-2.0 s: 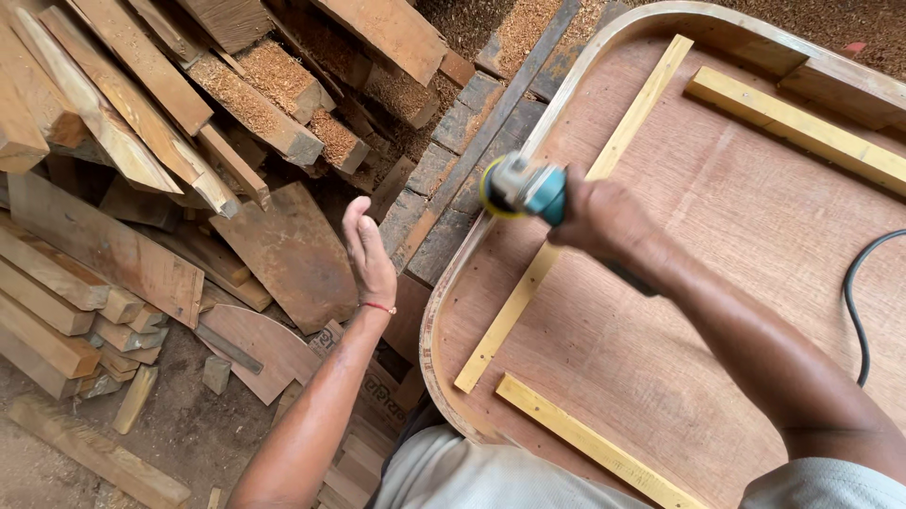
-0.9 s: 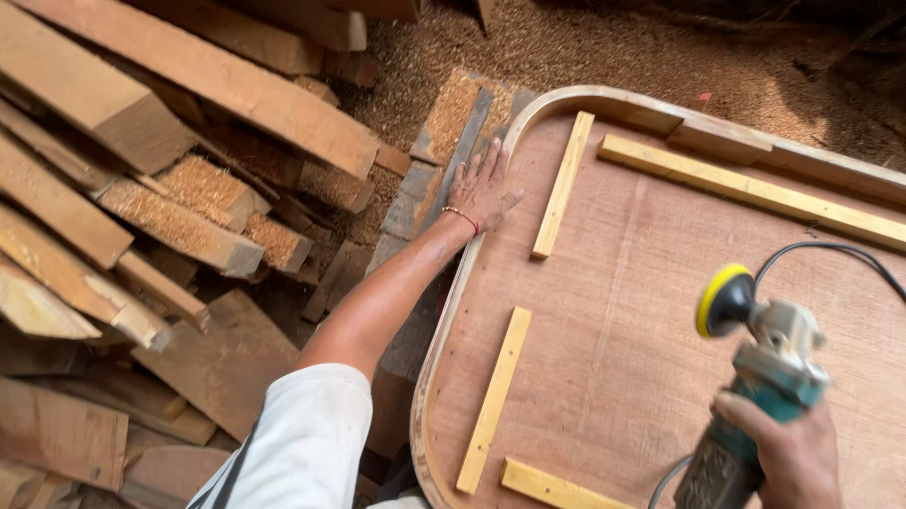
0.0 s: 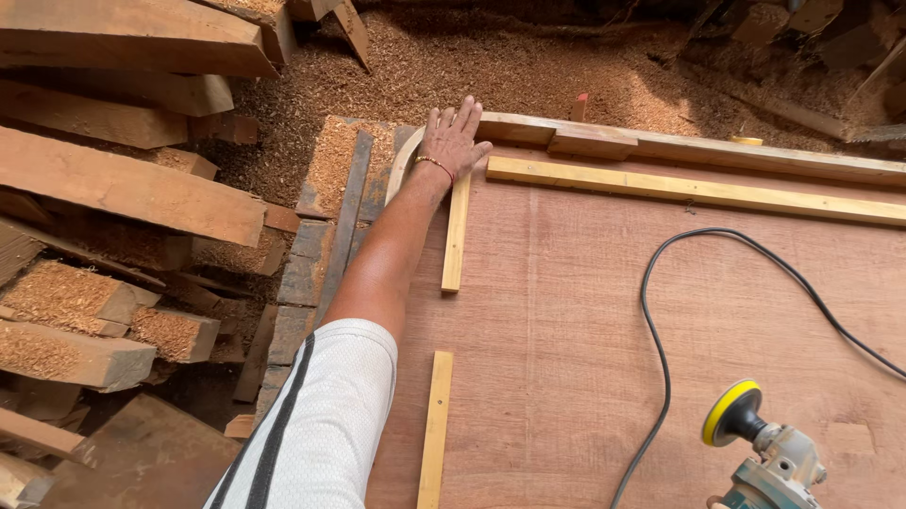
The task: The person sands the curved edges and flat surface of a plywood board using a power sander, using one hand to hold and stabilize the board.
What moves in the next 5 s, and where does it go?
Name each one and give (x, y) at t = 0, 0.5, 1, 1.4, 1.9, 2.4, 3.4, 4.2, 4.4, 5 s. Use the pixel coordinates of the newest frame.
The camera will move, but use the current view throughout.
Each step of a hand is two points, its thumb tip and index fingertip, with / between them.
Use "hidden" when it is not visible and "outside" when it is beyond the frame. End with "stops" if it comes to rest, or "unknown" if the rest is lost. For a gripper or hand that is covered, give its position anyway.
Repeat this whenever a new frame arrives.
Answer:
teal corded power sander with yellow disc: (738, 458) (772, 497) (751, 193) (674, 166) (685, 163) (648, 154) (647, 153) (732, 167) (709, 161) (895, 196)
left hand: (490, 143)/(478, 104) (562, 153)/(554, 118) (514, 296)/(487, 257) (521, 305)/(496, 269) (520, 306)/(499, 269) (523, 305)/(504, 269) (519, 310)/(503, 272) (524, 305)/(508, 269) (524, 305)/(507, 268) (531, 296)/(515, 261)

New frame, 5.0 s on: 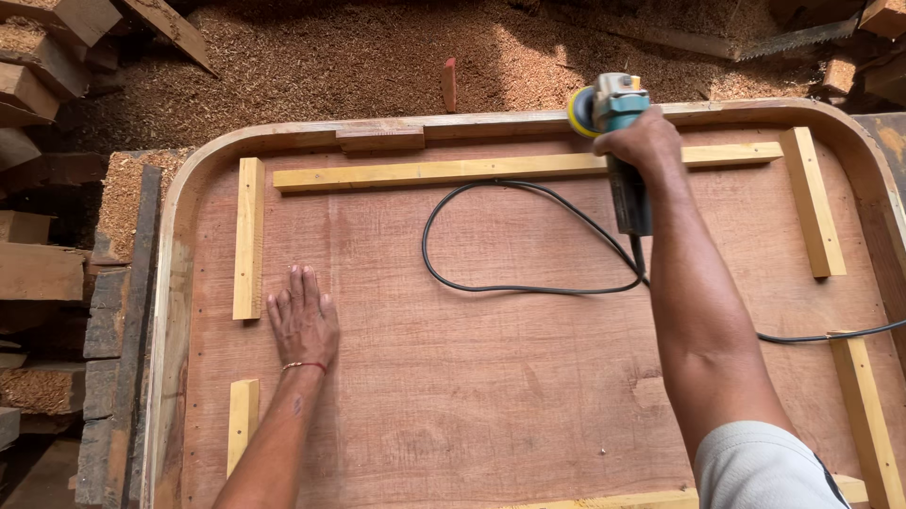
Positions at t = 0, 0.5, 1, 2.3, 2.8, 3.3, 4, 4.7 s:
teal corded power sander with yellow disc: (624, 127) (586, 126) (661, 131) (600, 125) (722, 126) (637, 127) (637, 127) (428, 118)
left hand: (331, 297)/(312, 267) (422, 284)/(388, 259) (425, 285)/(393, 260) (425, 288)/(392, 264) (425, 288)/(392, 263) (424, 288)/(392, 263) (422, 280)/(390, 255) (419, 272)/(384, 250)
right hand: (596, 151)/(637, 131) (567, 152)/(605, 120) (635, 153)/(677, 128) (582, 155)/(620, 116) (694, 148)/(752, 119) (617, 156)/(655, 120) (616, 152)/(659, 121) (414, 148)/(441, 107)

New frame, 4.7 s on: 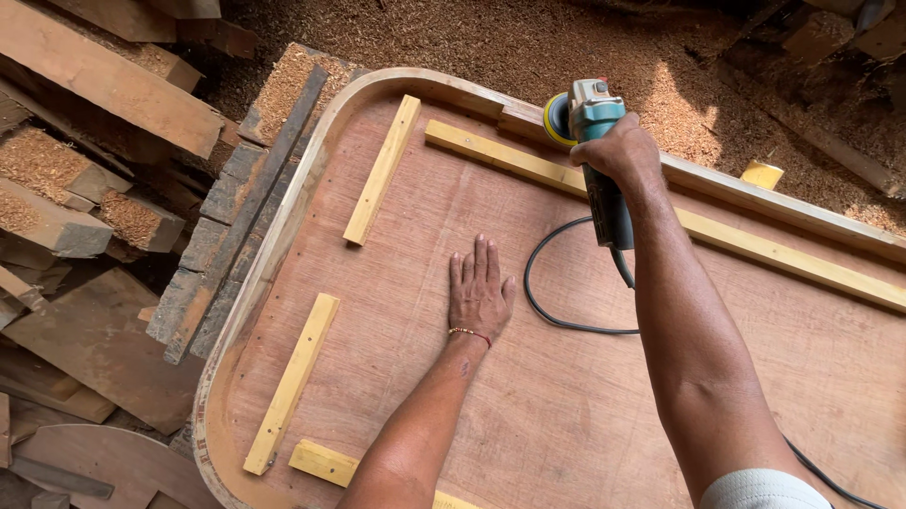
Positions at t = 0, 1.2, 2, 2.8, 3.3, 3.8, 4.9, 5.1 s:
teal corded power sander with yellow disc: (602, 137) (754, 234) (846, 278) (847, 276) outside (885, 292) outside outside
left hand: (512, 279)/(489, 241) (475, 284)/(458, 244) (477, 288)/(459, 248) (476, 282)/(458, 244) (479, 279)/(456, 239) (457, 253)/(436, 221) (490, 273)/(465, 237) (575, 313)/(554, 274)
right hand: (573, 161)/(619, 132) (720, 249)/(780, 232) (805, 292)/(872, 283) (808, 290)/(867, 279) (879, 300)/outside (849, 313)/outside outside outside

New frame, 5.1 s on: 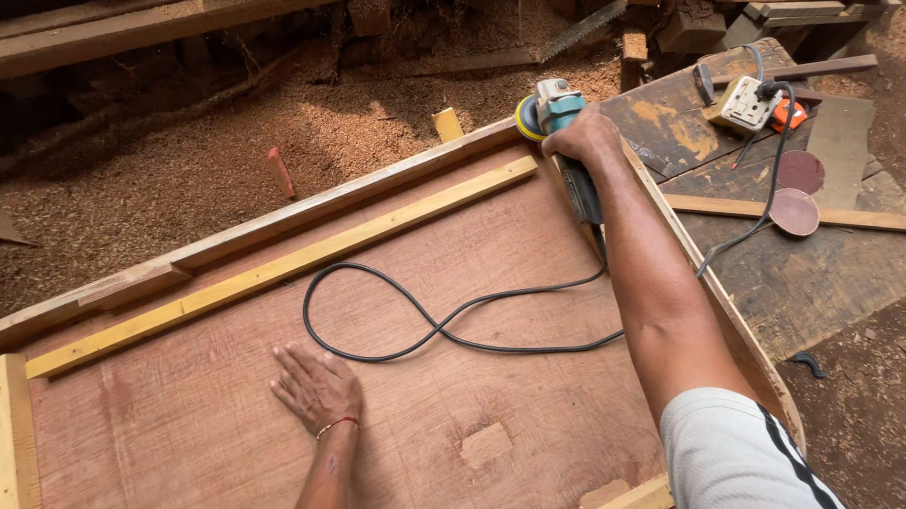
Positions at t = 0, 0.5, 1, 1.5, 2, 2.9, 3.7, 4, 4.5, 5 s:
teal corded power sander with yellow disc: (569, 130) (584, 123) (568, 110) (608, 125) (690, 195) (681, 171) (629, 124) (594, 110) (626, 135) (684, 199)
right hand: (546, 154)/(579, 126) (562, 146)/(604, 113) (547, 134)/(591, 99) (584, 147)/(622, 123) (661, 208)/(708, 195) (658, 189)/(707, 173) (607, 145)/(654, 121) (573, 132)/(612, 108) (604, 155)/(646, 132) (657, 216)/(707, 203)

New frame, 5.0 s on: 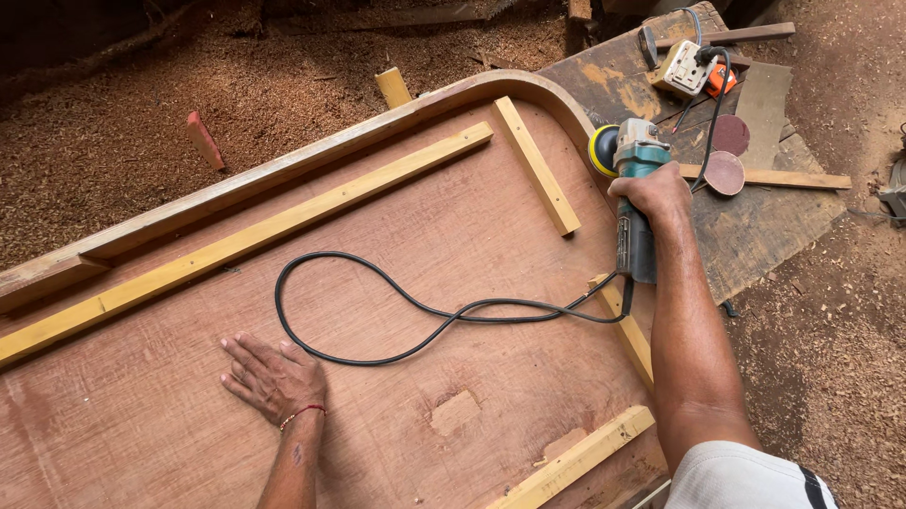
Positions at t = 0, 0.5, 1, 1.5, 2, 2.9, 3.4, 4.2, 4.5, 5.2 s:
teal corded power sander with yellow disc: (638, 175) (619, 138) (604, 114) (571, 88) (526, 88) (460, 115) (528, 92) (594, 126) (620, 163) (621, 142)
right hand: (613, 193)/(660, 178) (597, 155)/(645, 134) (580, 134)/(615, 115) (547, 110)/(587, 84) (509, 113)/(546, 80) (448, 148)/(477, 104) (509, 116)/(545, 84) (573, 146)/(613, 125) (595, 180)/(645, 159) (596, 160)/(639, 142)

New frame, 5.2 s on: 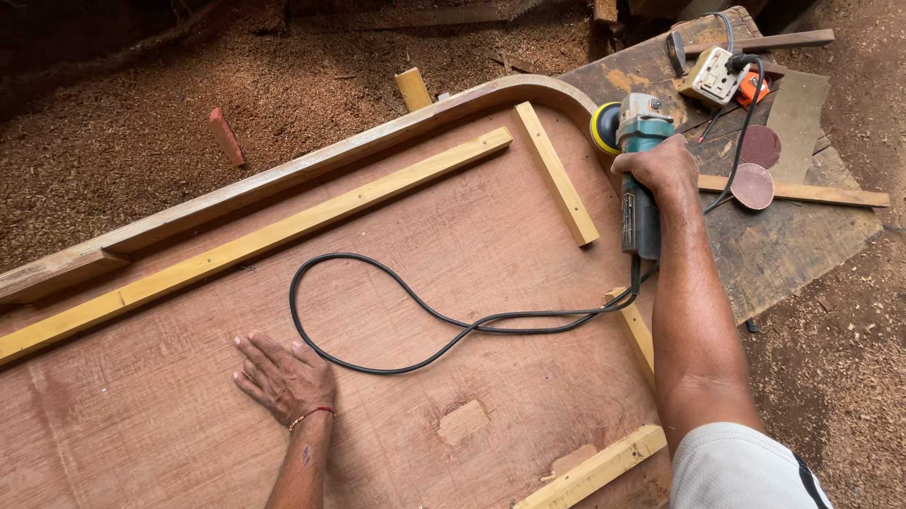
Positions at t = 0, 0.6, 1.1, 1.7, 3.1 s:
teal corded power sander with yellow disc: (643, 153) (561, 101) (444, 135) (561, 105) outside
left hand: (297, 346)/(249, 337) (303, 346)/(254, 337) (302, 344)/(256, 333) (299, 348)/(249, 340) (300, 343)/(270, 320)
right hand: (615, 170)/(662, 153) (540, 125)/(582, 94) (434, 167)/(461, 122) (541, 129)/(582, 98) outside

